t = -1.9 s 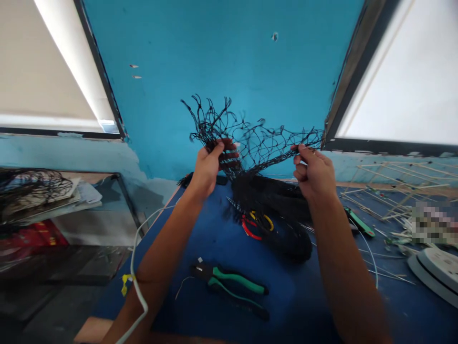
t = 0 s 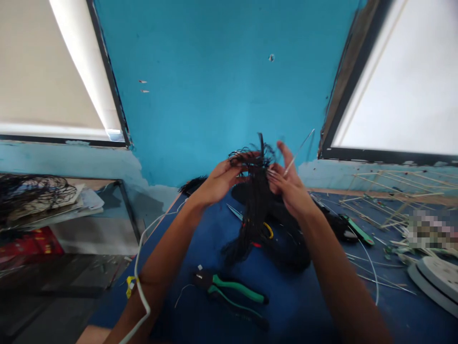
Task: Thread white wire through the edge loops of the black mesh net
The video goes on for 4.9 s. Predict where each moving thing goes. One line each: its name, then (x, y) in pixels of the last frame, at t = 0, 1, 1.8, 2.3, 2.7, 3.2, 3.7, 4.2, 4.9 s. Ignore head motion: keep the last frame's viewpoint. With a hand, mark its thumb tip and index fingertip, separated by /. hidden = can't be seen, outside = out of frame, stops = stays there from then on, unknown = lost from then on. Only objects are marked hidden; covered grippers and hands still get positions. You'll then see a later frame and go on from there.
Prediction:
black mesh net piece: (254, 196) (264, 167) (298, 169) (306, 187) (282, 166) (295, 148) (273, 164) (234, 220) (229, 200)
curved white wire: (296, 158) hidden (358, 126) (388, 124) (411, 123) (438, 121) (392, 319) (306, 290) (311, 243)
left hand: (247, 163)/(256, 159) (179, 141)/(178, 143) (281, 200)/(280, 149) (320, 196)/(331, 149) (244, 153)/(231, 150) (218, 161)/(219, 156) (217, 179)/(224, 165) (284, 186)/(278, 165) (249, 156)/(251, 166)
right hand: (272, 172)/(275, 156) (344, 169)/(348, 170) (354, 145)/(329, 147) (392, 149)/(338, 171) (413, 132)/(413, 139) outside (346, 122)/(335, 133) (260, 185)/(256, 183) (256, 188)/(254, 186)

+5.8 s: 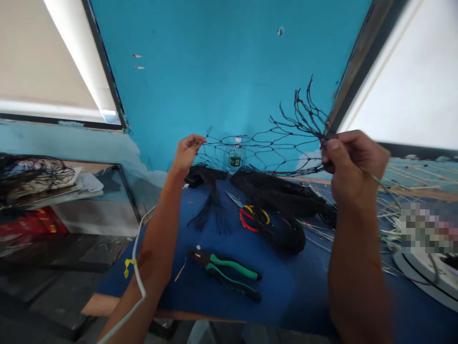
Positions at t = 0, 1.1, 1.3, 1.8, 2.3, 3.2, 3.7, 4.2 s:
black mesh net piece: (250, 158) (227, 173) (231, 172) (234, 173) (232, 181) (238, 179) (240, 170) (233, 174)
curved white wire: (390, 196) (350, 239) (341, 210) (362, 191) (347, 186) (365, 180) (375, 177) (355, 197)
left hand: (205, 147)/(206, 145) (267, 159)/(262, 169) (268, 181)/(267, 190) (234, 145)/(237, 145) (215, 127)/(218, 138) (226, 136)/(234, 136) (209, 122)/(211, 129) (222, 117)/(230, 130)
right hand: (329, 140)/(330, 148) (274, 160)/(276, 142) (269, 161)/(266, 157) (300, 145)/(299, 158) (291, 154)/(291, 162) unknown

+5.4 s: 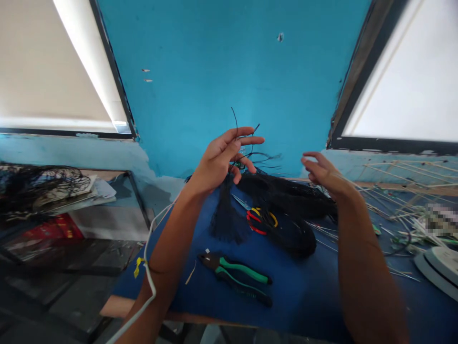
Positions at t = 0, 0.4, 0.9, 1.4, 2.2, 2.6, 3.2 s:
black mesh net piece: (229, 196) (230, 204) (235, 204) (233, 211) (230, 215) (235, 215) (225, 203)
curved white wire: (372, 201) (373, 179) (342, 160) (330, 189) (337, 251) (329, 222) (294, 151)
left hand: (246, 140)/(256, 132) (253, 163)/(272, 141) (277, 171)/(274, 133) (262, 167)/(277, 130) (281, 195)/(289, 136) (273, 167)/(280, 164) (237, 143)/(239, 155)
right hand: (304, 157)/(304, 160) (382, 132)/(348, 163) (399, 148)/(387, 153) (359, 214)/(306, 214) (281, 194)/(287, 208) (272, 159)/(280, 173) (247, 201)/(245, 205)

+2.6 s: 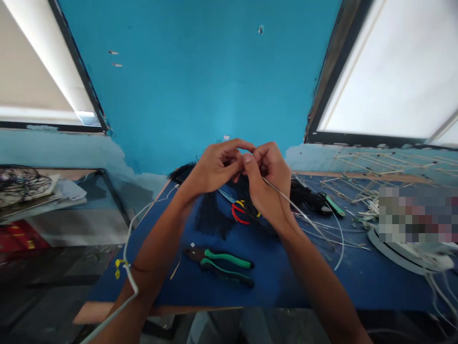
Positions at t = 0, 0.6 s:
black mesh net piece: (215, 208) (207, 198)
curved white wire: (297, 208) (271, 146)
left hand: (250, 161)/(257, 158) (217, 138)/(220, 150)
right hand: (248, 152)/(256, 165) (230, 195)/(229, 199)

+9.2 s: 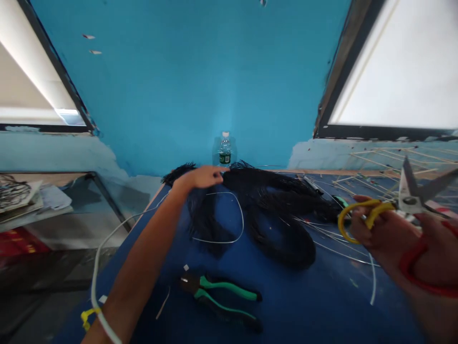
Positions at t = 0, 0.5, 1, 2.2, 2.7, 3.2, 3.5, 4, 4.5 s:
red and yellow scissors: (404, 210) (342, 207) (296, 205) (299, 227) (294, 225) (298, 235) (289, 227) (283, 225) (289, 220)
small black net bundle: (176, 174) (185, 146) (195, 113) (292, 183) (283, 180) (263, 160) (284, 184) (274, 187) (284, 191)

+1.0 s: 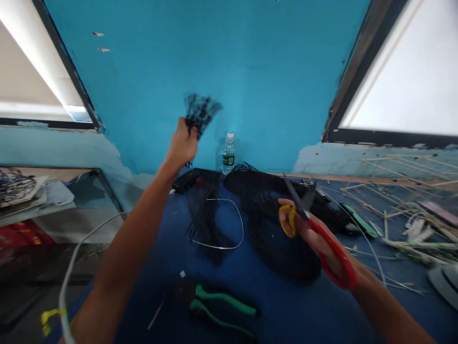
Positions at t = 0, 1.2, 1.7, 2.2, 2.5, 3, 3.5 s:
red and yellow scissors: (304, 215) (307, 240) (301, 238) (306, 250) (296, 241) (289, 236) (296, 232)
small black net bundle: (199, 113) (302, 193) (291, 189) (270, 166) (293, 193) (281, 196) (292, 201)
left hand: (195, 126)/(194, 130) (273, 202)/(273, 195) (272, 198)/(266, 193) (259, 177)/(258, 189) (276, 205)/(270, 208) (277, 208)/(265, 209) (277, 218)/(267, 221)
right hand: (299, 222)/(280, 202) (296, 243)/(286, 235) (291, 242)/(278, 221) (293, 247)/(280, 225) (285, 244)/(275, 234) (277, 237)/(276, 243) (282, 237)/(274, 227)

